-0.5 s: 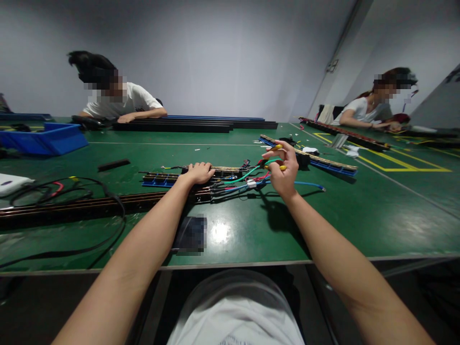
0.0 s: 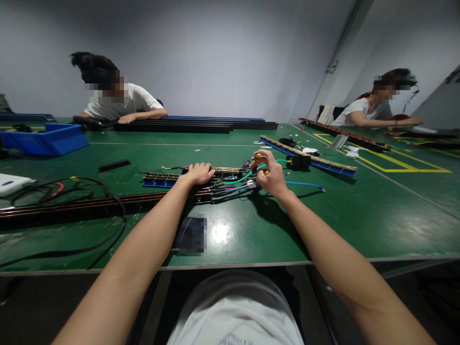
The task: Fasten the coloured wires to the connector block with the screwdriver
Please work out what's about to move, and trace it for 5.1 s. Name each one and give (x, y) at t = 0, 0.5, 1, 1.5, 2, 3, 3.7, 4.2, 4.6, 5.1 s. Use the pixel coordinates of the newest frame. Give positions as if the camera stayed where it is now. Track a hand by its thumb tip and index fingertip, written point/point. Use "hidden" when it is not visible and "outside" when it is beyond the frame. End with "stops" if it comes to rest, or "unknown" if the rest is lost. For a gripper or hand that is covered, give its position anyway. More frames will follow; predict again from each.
yellow-handled hand tool: (262, 165) (253, 177) (275, 165) (264, 164) (246, 184) (244, 193) (266, 173) (288, 156) (260, 167) (264, 165)
right hand: (260, 173)/(253, 155) (252, 176)/(237, 170) (267, 167)/(272, 146) (259, 168)/(257, 154) (243, 190)/(231, 173) (240, 199)/(225, 188) (255, 178)/(259, 154) (282, 153)/(290, 141) (257, 172)/(254, 156) (259, 168)/(262, 150)

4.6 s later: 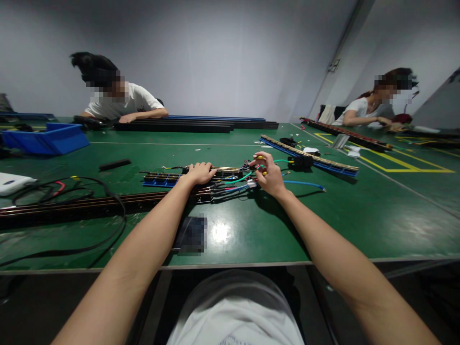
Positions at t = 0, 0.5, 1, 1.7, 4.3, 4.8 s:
yellow-handled hand tool: (261, 167) (265, 165) (251, 173) (256, 169) (239, 199) (256, 179)
right hand: (258, 171)/(255, 155) (259, 167)/(263, 149) (241, 174)/(246, 159) (248, 172)/(251, 156) (243, 205)/(220, 199) (253, 188)/(244, 168)

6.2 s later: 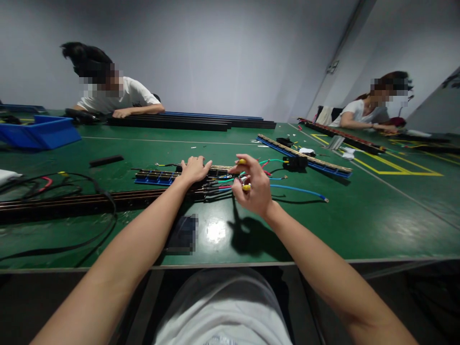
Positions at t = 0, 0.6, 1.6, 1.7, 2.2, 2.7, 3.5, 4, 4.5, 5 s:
yellow-handled hand tool: (243, 176) (261, 157) (239, 176) (250, 167) (233, 177) (230, 178) (217, 189) (263, 159) (242, 175) (244, 170)
bundle of coloured wires: (252, 183) (248, 181) (247, 180) (244, 181) (244, 180) (242, 179) (241, 178) (244, 182) (247, 184) (248, 185)
right hand: (235, 182)/(233, 157) (253, 164)/(254, 141) (236, 178)/(226, 161) (241, 172)/(241, 151) (225, 180)/(225, 163) (225, 181)/(218, 165) (219, 190)/(203, 192) (259, 162)/(260, 145) (246, 181)/(230, 172) (244, 176)/(237, 159)

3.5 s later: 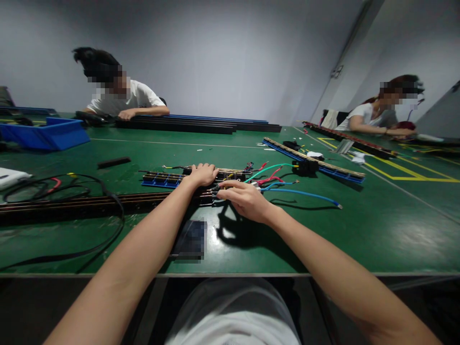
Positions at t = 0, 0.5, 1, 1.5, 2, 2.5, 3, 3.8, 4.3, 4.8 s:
yellow-handled hand tool: (232, 194) (281, 163) (256, 179) (259, 174) (283, 166) (276, 167) (265, 173) (259, 180) (279, 173) (253, 191)
bundle of coloured wires: (259, 182) (259, 187) (261, 189) (263, 190) (264, 190) (262, 189) (261, 190) (262, 189) stops
right hand: (234, 195)/(218, 197) (276, 166)/(278, 148) (260, 186)/(243, 176) (258, 180)/(251, 162) (274, 166)/(283, 146) (273, 172)/(273, 149) (264, 180)/(257, 165) (260, 183)/(246, 172) (268, 174)/(269, 156) (252, 194)/(239, 182)

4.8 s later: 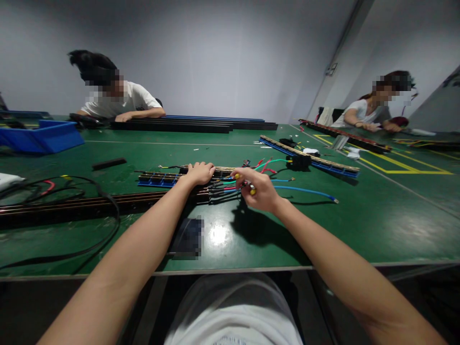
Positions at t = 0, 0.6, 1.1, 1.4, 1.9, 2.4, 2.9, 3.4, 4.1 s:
yellow-handled hand tool: (245, 184) (265, 172) (234, 204) (255, 186) (242, 183) (246, 178) (248, 171) (234, 189) (260, 166)
right hand: (245, 187)/(231, 176) (254, 173)/(252, 155) (236, 208)/(214, 201) (245, 191)/(243, 165) (236, 185)/(230, 171) (240, 182)/(236, 166) (241, 176)/(241, 160) (234, 192)/(217, 185) (257, 172)/(251, 156)

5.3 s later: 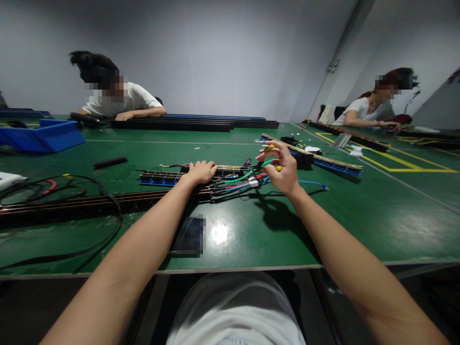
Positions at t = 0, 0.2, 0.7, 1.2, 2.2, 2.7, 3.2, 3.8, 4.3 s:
yellow-handled hand tool: (273, 159) (263, 164) (253, 176) (273, 162) (237, 198) (272, 166) (234, 208) (277, 161) (276, 161)
right hand: (266, 166)/(265, 145) (262, 173)/(253, 157) (254, 176)/(237, 171) (264, 165)/(264, 146) (238, 200)/(220, 194) (263, 167)/(261, 151) (235, 212)/(214, 206) (268, 169)/(269, 144) (267, 168)/(268, 147)

